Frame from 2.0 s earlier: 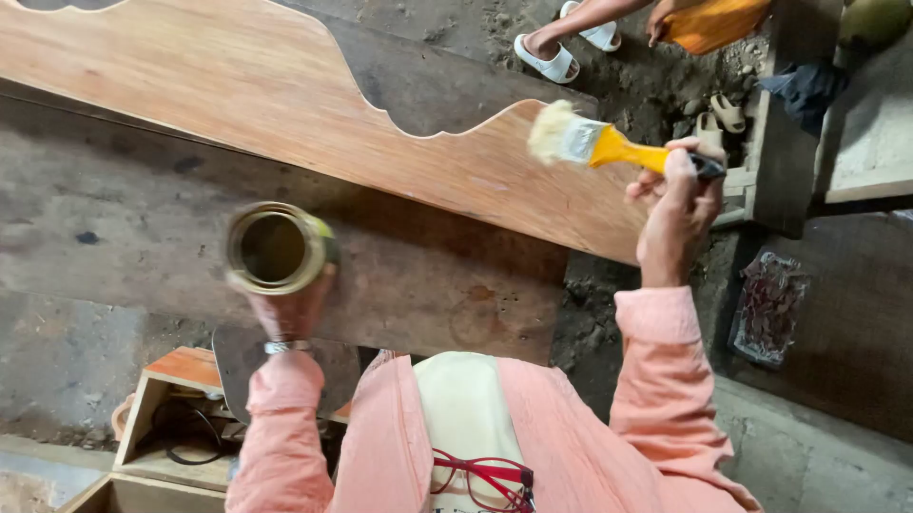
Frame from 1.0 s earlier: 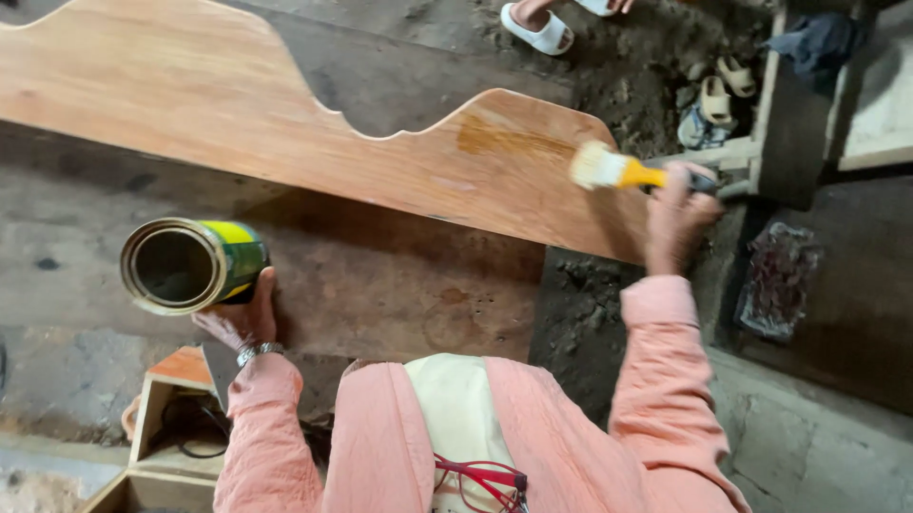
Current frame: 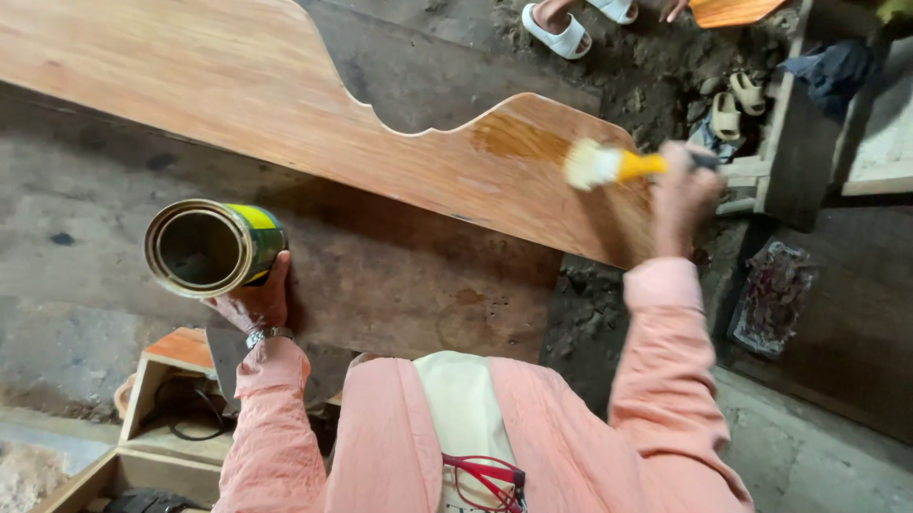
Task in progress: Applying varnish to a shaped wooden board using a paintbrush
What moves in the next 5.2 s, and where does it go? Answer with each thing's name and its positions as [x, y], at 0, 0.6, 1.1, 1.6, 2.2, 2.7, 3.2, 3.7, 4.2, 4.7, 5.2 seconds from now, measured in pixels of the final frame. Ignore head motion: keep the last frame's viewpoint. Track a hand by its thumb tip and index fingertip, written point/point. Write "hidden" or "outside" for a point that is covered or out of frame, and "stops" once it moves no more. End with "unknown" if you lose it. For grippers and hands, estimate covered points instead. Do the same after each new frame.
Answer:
green and yellow varnish can: [214, 248] [211, 249] [208, 247] [208, 247] [210, 249] [208, 244] [209, 243] [209, 240] [202, 240] [206, 236] [202, 233]
yellow-handled paintbrush: [635, 165] [579, 122] [583, 119] [686, 160] [592, 100] [673, 140] [517, 58] [727, 191] [556, 150] [775, 272] [523, 135]
right hand: [678, 141]/[681, 146] [575, 113]/[574, 113] [626, 96]/[623, 104] [733, 134]/[707, 139] [703, 107]/[684, 111] [710, 113]/[700, 113] [557, 25]/[568, 60] [777, 167]/[780, 186] [596, 132]/[587, 134] [826, 261]/[824, 287] [515, 124]/[521, 125]

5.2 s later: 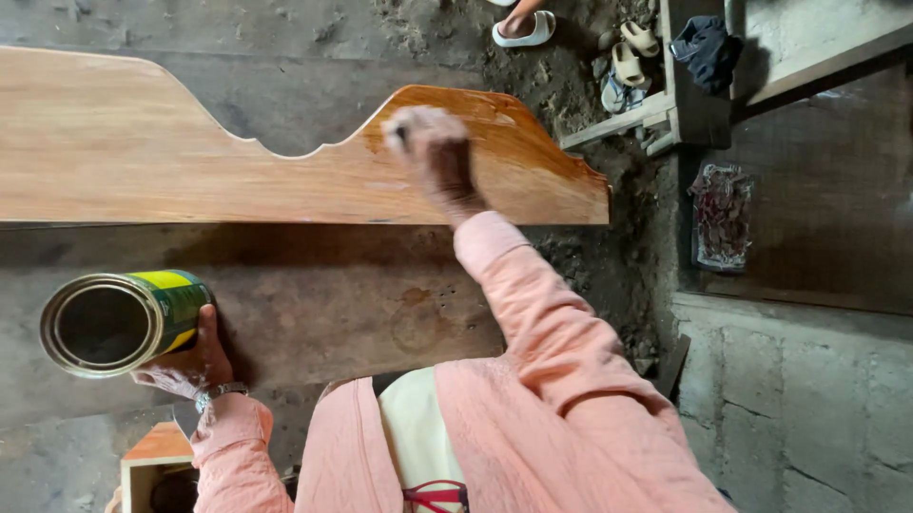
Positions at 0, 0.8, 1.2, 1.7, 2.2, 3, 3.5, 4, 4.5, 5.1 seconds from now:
yellow-handled paintbrush: [401, 133] [578, 150] [484, 124] [646, 178] [455, 87] [438, 79] [531, 64] [499, 110] [421, 97] [623, 115]
left hand: [211, 309]/[133, 345] [209, 309]/[127, 345] [209, 308]/[130, 344] [214, 308]/[139, 337] [216, 311]/[138, 336] [211, 312]/[147, 331] [212, 312]/[132, 336] [209, 308]/[126, 330] [216, 310]/[130, 332] [217, 310]/[134, 328]
right hand: [390, 125]/[396, 124] [604, 120]/[594, 141] [497, 89]/[494, 102] [676, 145]/[687, 178] [447, 46]/[449, 55] [458, 49]/[456, 52] [557, 39]/[558, 41] [527, 92]/[524, 97] [447, 63]/[448, 104] [672, 82]/[677, 107]

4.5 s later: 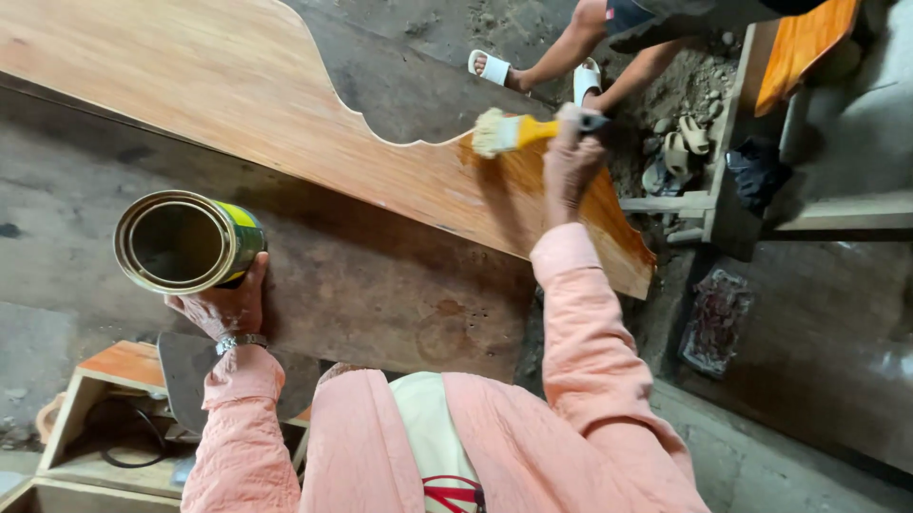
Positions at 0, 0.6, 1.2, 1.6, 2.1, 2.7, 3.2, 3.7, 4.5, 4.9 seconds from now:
green and yellow varnish can: [188, 242] [191, 240] [190, 239] [197, 234] [192, 232] [197, 228] [187, 232] [201, 238] stops
yellow-handled paintbrush: [531, 130] [693, 207] [641, 229] [738, 283] [662, 274] [583, 217] [704, 304] [624, 223] [660, 269] [538, 201]
left hand: [264, 258]/[180, 252] [266, 258]/[184, 250] [269, 260]/[171, 259] [271, 254]/[186, 248] [267, 252]/[172, 259] [275, 253]/[164, 256] [262, 252]/[169, 258] [274, 256]/[171, 253] [269, 263]/[146, 233] [268, 264]/[244, 251]
right hand: [571, 110]/[550, 144] [753, 195]/[743, 217] [692, 231]/[670, 234] [794, 281]/[783, 280] [703, 269]/[701, 270] [625, 209]/[613, 206] [747, 302]/[731, 308] [625, 202]/[633, 220] [676, 238]/[672, 258] [552, 197]/[558, 207]

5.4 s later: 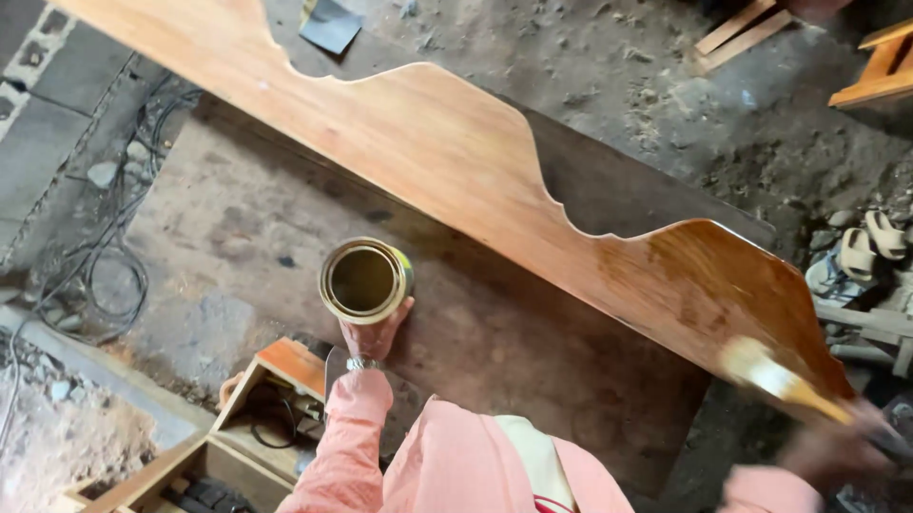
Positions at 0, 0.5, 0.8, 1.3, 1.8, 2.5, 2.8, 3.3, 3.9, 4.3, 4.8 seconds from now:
green and yellow varnish can: [365, 281] [327, 258] [327, 258] [324, 261] [323, 258] [326, 258] [322, 257] [322, 260] [331, 257] [333, 261] [337, 262]
yellow-handled paintbrush: [803, 393] [746, 331] [687, 308] outside [667, 319] outside [886, 406] [676, 262] [911, 407] [677, 234] [868, 401]
left hand: [410, 304]/[366, 275] [377, 276]/[307, 266] [378, 277]/[301, 273] [374, 275]/[294, 289] [370, 266]/[289, 286] [378, 271]/[297, 287] [374, 272]/[296, 285] [378, 274]/[304, 285] [385, 273]/[311, 281] [388, 278]/[324, 281] [388, 273]/[322, 277]
right hand: [883, 412]/[852, 399] [786, 327]/[787, 342] [728, 305]/[722, 306] outside [707, 307]/[696, 310] outside outside/[906, 392] [696, 245]/[687, 251] outside [673, 218]/[672, 230] outside

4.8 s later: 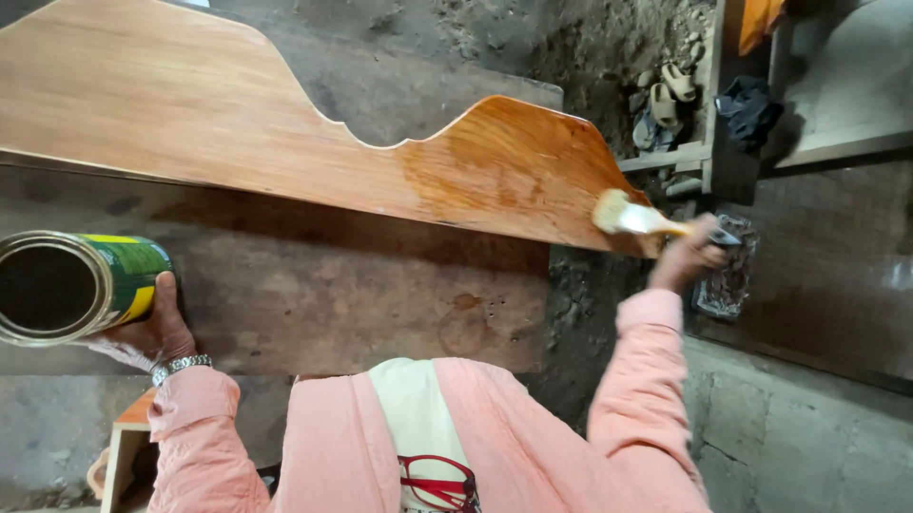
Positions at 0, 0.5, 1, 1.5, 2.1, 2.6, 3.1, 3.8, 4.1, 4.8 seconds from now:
yellow-handled paintbrush: [660, 224] [643, 187] [473, 172] [740, 262] [449, 177] [731, 259] [502, 143] [723, 247] [578, 192] [692, 226]
right hand: [713, 219]/[701, 222] [645, 159]/[642, 156] [519, 128]/[507, 162] [809, 226]/[763, 247] [509, 125]/[484, 165] [808, 220]/[765, 243] [522, 100]/[509, 128] [811, 219]/[770, 240] [669, 161]/[635, 187] [794, 220]/[767, 218]

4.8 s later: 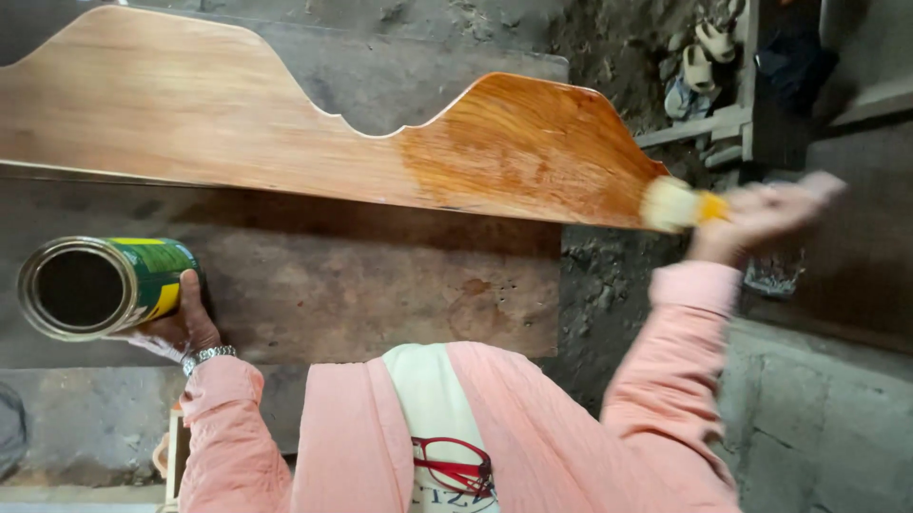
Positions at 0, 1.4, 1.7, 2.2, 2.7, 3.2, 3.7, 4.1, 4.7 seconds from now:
yellow-handled paintbrush: [710, 208] [651, 212] [685, 221] [535, 207] [591, 213] [703, 236] [672, 201] [650, 200] [599, 142]
right hand: [826, 195]/[796, 195] [684, 178]/[674, 207] [749, 186]/[721, 212] [556, 183]/[568, 209] [605, 199]/[614, 215] [805, 213]/[765, 232] [739, 216]/[717, 216] [671, 212]/[668, 197] [612, 156]/[611, 157]

